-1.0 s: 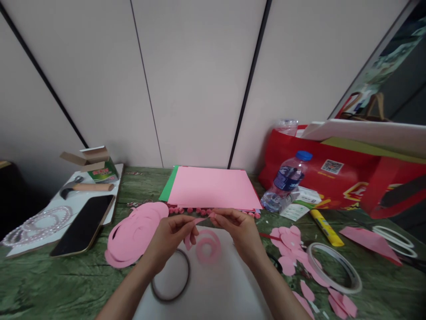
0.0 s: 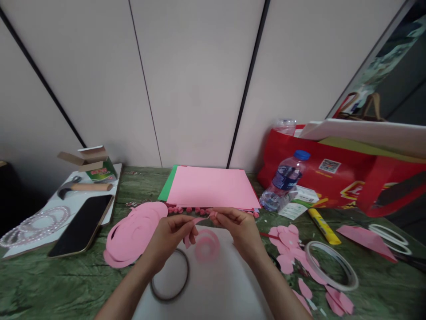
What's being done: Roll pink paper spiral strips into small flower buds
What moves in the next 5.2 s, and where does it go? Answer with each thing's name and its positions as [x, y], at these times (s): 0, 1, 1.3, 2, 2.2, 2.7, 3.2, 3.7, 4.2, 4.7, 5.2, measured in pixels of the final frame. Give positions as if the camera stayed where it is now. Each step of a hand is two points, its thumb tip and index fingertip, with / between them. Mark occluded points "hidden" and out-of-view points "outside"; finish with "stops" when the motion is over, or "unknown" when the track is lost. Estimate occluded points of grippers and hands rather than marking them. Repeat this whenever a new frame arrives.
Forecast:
pink paper spiral strip: [206, 238] [205, 236] [206, 246] [206, 236] [206, 238] [200, 235] [196, 236] [203, 235] [203, 229] [199, 233] [199, 234]
left hand: [196, 223]/[199, 234] [196, 224]/[199, 235] [198, 224]/[201, 230] [198, 223]/[201, 231] [198, 224]/[201, 232] [197, 222]/[199, 233] [200, 225]/[200, 236] [200, 224]/[200, 237] [198, 225]/[199, 238] [197, 224]/[203, 226] [198, 225]/[202, 230]

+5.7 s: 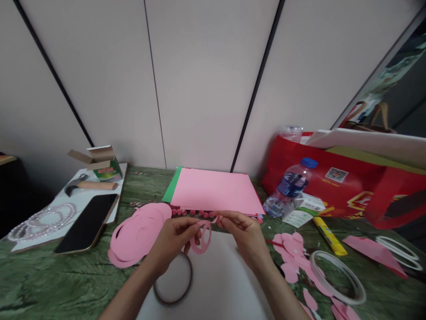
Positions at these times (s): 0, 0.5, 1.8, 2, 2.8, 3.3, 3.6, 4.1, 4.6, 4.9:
pink paper spiral strip: [202, 236] [205, 237] [201, 236] [201, 237] [197, 239] [200, 236] [203, 232] [202, 245] [201, 248] [202, 249]
left hand: [204, 226]/[206, 233] [203, 228]/[208, 227] [202, 225]/[206, 228] [202, 225]/[206, 227] [201, 223]/[205, 227] [202, 228]/[205, 220] [197, 220]/[202, 217] [203, 232]/[207, 222] [204, 243]/[208, 223] [201, 251]/[209, 225]
right hand: [222, 219]/[218, 215] [222, 221]/[223, 220] [224, 218]/[220, 213] [223, 219]/[220, 215] [220, 221]/[218, 216] [218, 224]/[220, 222] [221, 220]/[216, 215] [219, 223]/[221, 221] [219, 222]/[216, 217] [216, 226]/[219, 223]

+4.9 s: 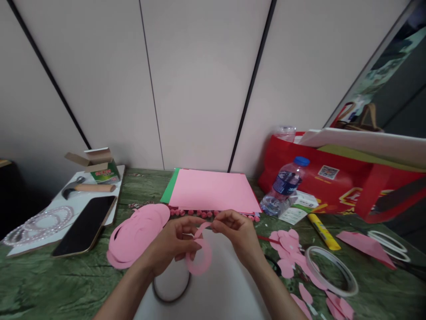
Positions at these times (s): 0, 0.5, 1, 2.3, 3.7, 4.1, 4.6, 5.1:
pink paper spiral strip: [200, 248] [199, 244] [203, 242] [202, 234] [202, 239] [207, 247] [207, 243] [210, 241]
left hand: [199, 250]/[207, 224] [201, 242]/[204, 224] [204, 243]/[206, 225] [200, 228]/[198, 234] [205, 243]/[206, 242] [206, 250]/[205, 247] [207, 244]/[207, 241] [207, 246]/[206, 241]
right hand: [213, 224]/[216, 222] [217, 220]/[213, 214] [214, 223]/[217, 223] [217, 219]/[213, 216] [209, 227]/[208, 224] [206, 235]/[212, 231] [208, 230]/[208, 225] [207, 233]/[213, 229]

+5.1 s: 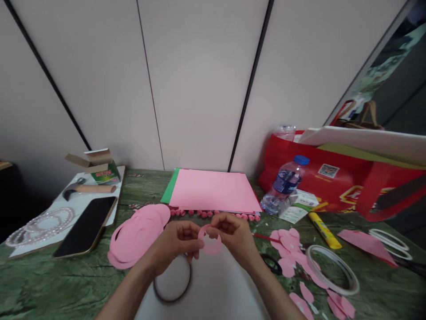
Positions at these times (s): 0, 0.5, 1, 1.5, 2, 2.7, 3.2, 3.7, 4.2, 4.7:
pink paper spiral strip: [210, 240] [209, 236] [212, 243] [210, 241] [209, 242] [206, 238] [205, 224] [203, 229] [201, 232] [196, 227]
left hand: [207, 245]/[206, 240] [208, 243]/[208, 236] [206, 243]/[205, 237] [208, 241]/[205, 236] [205, 234]/[207, 240] [202, 230]/[200, 233] [202, 228]/[200, 229] [206, 234]/[203, 230] [206, 238]/[203, 234] [197, 220]/[196, 225]
right hand: [207, 232]/[213, 228] [209, 226]/[206, 220] [206, 235]/[211, 232] [207, 232]/[206, 227] [203, 240]/[208, 226] [205, 228]/[206, 229] [205, 229]/[207, 224] [206, 230]/[203, 227] [203, 232]/[198, 229] [193, 238]/[192, 239]

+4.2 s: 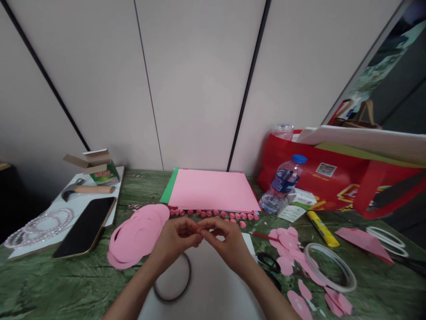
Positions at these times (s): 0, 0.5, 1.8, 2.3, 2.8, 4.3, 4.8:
pink paper spiral strip: [200, 231] [195, 226] [198, 221] [200, 227] stops
left hand: [205, 237]/[202, 234] [196, 220]/[195, 225] [197, 220]/[196, 217] [199, 222]/[199, 218] [202, 224]/[202, 221] [202, 229]/[204, 216] [206, 226]/[207, 218]
right hand: [202, 232]/[197, 229] [192, 238]/[191, 238] [199, 226]/[199, 231] [197, 228]/[194, 236] [201, 223]/[200, 227] [203, 228]/[202, 234] [203, 227]/[203, 233]

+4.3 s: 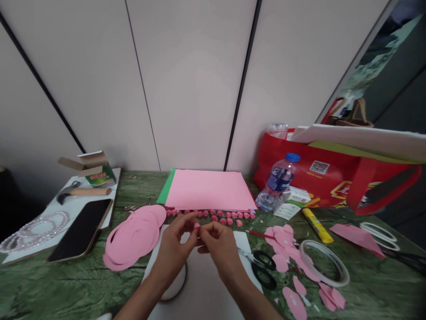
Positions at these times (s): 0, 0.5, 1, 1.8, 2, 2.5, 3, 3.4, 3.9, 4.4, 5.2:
pink paper spiral strip: [197, 227] [197, 225] [195, 227] [189, 223] [177, 214] [183, 218] [175, 212] [175, 211] [174, 212] [175, 213] [181, 217]
thin roll of double-sided tape: [168, 276] [168, 276] [168, 276] [168, 276] [168, 276] [169, 261] [173, 255] [169, 256] [167, 257] [166, 258] [166, 264]
black-handled scissors: [254, 260] [254, 260] [254, 260] [254, 260] [254, 260] [254, 260] [254, 260] [254, 260] [251, 262] [233, 247] [194, 264]
left hand: [197, 230]/[199, 216] [201, 226]/[203, 219] [199, 228]/[202, 226] [191, 226]/[193, 218] [180, 215]/[180, 208] [185, 220]/[186, 215] [179, 214]/[177, 207] [176, 212]/[176, 205] [175, 212]/[176, 205] [176, 213]/[177, 206] [182, 218]/[183, 213]
right hand: [198, 228]/[197, 234] [198, 228]/[198, 233] [197, 230]/[197, 236] [195, 240]/[193, 238] [189, 298]/[178, 284] [186, 274]/[183, 265] [260, 263]/[242, 241] [263, 267]/[241, 238] [264, 271]/[240, 249] [243, 251]/[226, 236] [216, 269]/[183, 263]

